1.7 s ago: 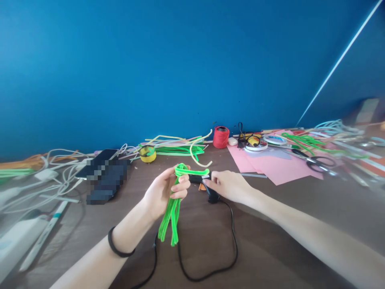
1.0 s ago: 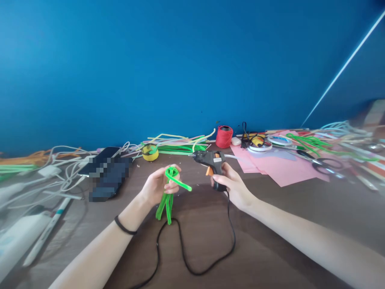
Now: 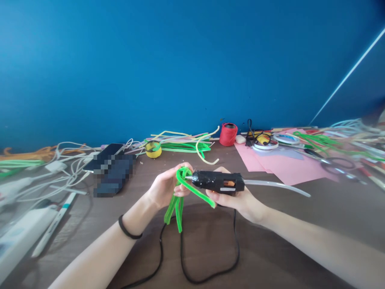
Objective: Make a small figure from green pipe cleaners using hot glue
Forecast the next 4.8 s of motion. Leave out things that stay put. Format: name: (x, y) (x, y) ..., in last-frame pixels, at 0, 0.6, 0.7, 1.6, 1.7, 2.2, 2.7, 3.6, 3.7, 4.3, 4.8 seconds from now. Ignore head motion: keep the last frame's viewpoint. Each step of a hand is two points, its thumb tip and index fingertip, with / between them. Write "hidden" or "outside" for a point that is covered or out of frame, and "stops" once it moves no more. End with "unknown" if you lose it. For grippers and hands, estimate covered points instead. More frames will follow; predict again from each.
green pipe cleaner figure: (180, 191) (181, 191) (181, 191) (180, 191) (180, 190) (177, 189) (179, 190) (187, 191) (186, 192) (187, 194) (188, 196)
black hot glue gun: (220, 182) (220, 182) (220, 182) (221, 180) (222, 176) (213, 174) (215, 178) (220, 185) stops
left hand: (184, 167)/(190, 175) (184, 168)/(191, 175) (185, 168)/(190, 175) (184, 165)/(190, 171) (182, 164)/(190, 168) (180, 161)/(181, 171) (183, 162)/(183, 171) (190, 164)/(191, 176) (189, 163)/(190, 176) (191, 164)/(192, 179) (197, 169)/(193, 181)
right hand: (211, 196)/(213, 185) (210, 194)/(213, 184) (211, 194)/(214, 185) (211, 193)/(211, 185) (214, 188)/(211, 185) (212, 173)/(211, 179) (214, 174)/(225, 189) (220, 187)/(219, 197) (219, 185)/(218, 194) (216, 181)/(216, 190) (216, 178)/(216, 186)

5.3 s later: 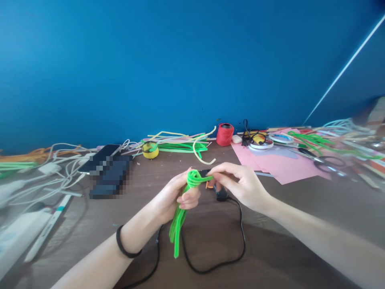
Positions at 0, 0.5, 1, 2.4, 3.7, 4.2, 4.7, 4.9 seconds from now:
green pipe cleaner figure: (184, 199) (189, 204) (194, 209) (193, 205) (195, 203) (196, 206) (197, 210) (198, 214)
left hand: (195, 171)/(197, 184) (202, 179)/(203, 190) (207, 181)/(208, 193) (199, 174)/(207, 187) (203, 179)/(202, 187) (204, 183)/(206, 196) (206, 188)/(206, 200) (208, 189)/(210, 205)
right hand: (213, 175)/(208, 178) (218, 174)/(203, 177) (210, 181)/(208, 182) (208, 185)/(204, 181) (212, 186)/(213, 187) (212, 196)/(217, 194) (211, 200)/(218, 198) (212, 202)/(211, 191)

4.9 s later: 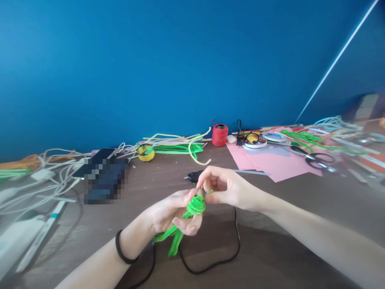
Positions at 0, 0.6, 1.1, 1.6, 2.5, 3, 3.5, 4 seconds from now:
green pipe cleaner figure: (188, 215) (188, 206) (191, 186) (192, 182) (194, 185) (186, 193) (186, 187) (189, 192)
left hand: (197, 191)/(200, 207) (198, 178)/(196, 194) (201, 189)/(197, 175) (198, 184)/(200, 170) (203, 184)/(206, 170) (200, 179)/(207, 173) (197, 176)/(197, 167) (204, 182)/(206, 175)
right hand: (201, 203)/(201, 192) (202, 200)/(200, 194) (204, 182)/(203, 177) (205, 186)/(204, 172) (203, 188)/(200, 178) (206, 183)/(191, 173) (202, 179)/(208, 183) (205, 189)/(210, 191)

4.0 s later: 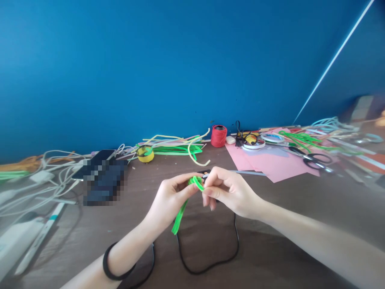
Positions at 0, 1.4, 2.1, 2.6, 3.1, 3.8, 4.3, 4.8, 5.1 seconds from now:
green pipe cleaner figure: (188, 193) (173, 177) (173, 172) (173, 173) (176, 176) (175, 177) (173, 175) (171, 176) (173, 180)
black hot glue gun: (206, 178) (226, 143) (218, 168) (221, 168) (220, 168) (219, 168) (217, 165) (212, 165) (207, 175)
left hand: (203, 184)/(205, 176) (175, 167)/(180, 154) (179, 174)/(181, 157) (179, 173)/(180, 155) (180, 175)/(183, 157) (179, 174)/(183, 158) (177, 170)/(178, 152) (171, 165)/(173, 151) (176, 167)/(176, 159)
right hand: (203, 190)/(209, 193) (221, 164)/(213, 153) (208, 186)/(210, 187) (208, 183)/(209, 183) (207, 184)/(205, 183) (208, 183)/(205, 183) (206, 179)/(210, 181) (212, 165)/(205, 170) (206, 171)/(212, 191)

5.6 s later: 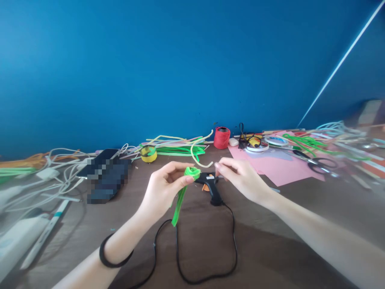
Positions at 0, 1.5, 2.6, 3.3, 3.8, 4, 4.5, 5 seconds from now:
green pipe cleaner figure: (185, 186) (193, 196) (195, 204) (194, 201) (194, 205) (194, 206) (194, 207) (195, 204)
left hand: (196, 177)/(193, 169) (203, 181)/(205, 171) (204, 179)/(208, 177) (209, 187)/(206, 179) (206, 185)/(204, 177) (207, 187)/(203, 181) (207, 187)/(201, 181) (211, 188)/(206, 184)
right hand: (215, 167)/(218, 179) (212, 182)/(213, 184) (207, 184)/(214, 178) (207, 184)/(206, 179) (210, 183)/(203, 179) (209, 185)/(203, 180) (212, 183)/(215, 183) (210, 185)/(215, 187)

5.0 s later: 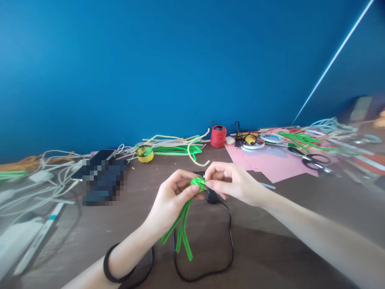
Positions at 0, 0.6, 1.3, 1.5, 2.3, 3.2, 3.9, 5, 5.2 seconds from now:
green pipe cleaner figure: (188, 202) (188, 208) (187, 208) (186, 208) (188, 207) (181, 204) (154, 180) (161, 179) (162, 180)
black hot glue gun: (210, 191) (210, 191) (210, 191) (210, 191) (210, 191) (207, 180) (215, 150) (217, 167) (216, 168)
left hand: (204, 186)/(199, 182) (204, 187)/(201, 183) (202, 185)/(200, 186) (201, 186)/(200, 189) (202, 185)/(201, 187) (188, 178)/(198, 180) (157, 162)/(165, 159) (168, 171)/(173, 162) (169, 171)/(174, 162)
right hand: (204, 184)/(209, 185) (204, 186)/(208, 188) (204, 191)/(204, 193) (206, 192)/(204, 196) (203, 193)/(203, 185) (203, 190)/(213, 190) (213, 172)/(210, 165) (209, 186)/(212, 190) (208, 186)/(213, 192)

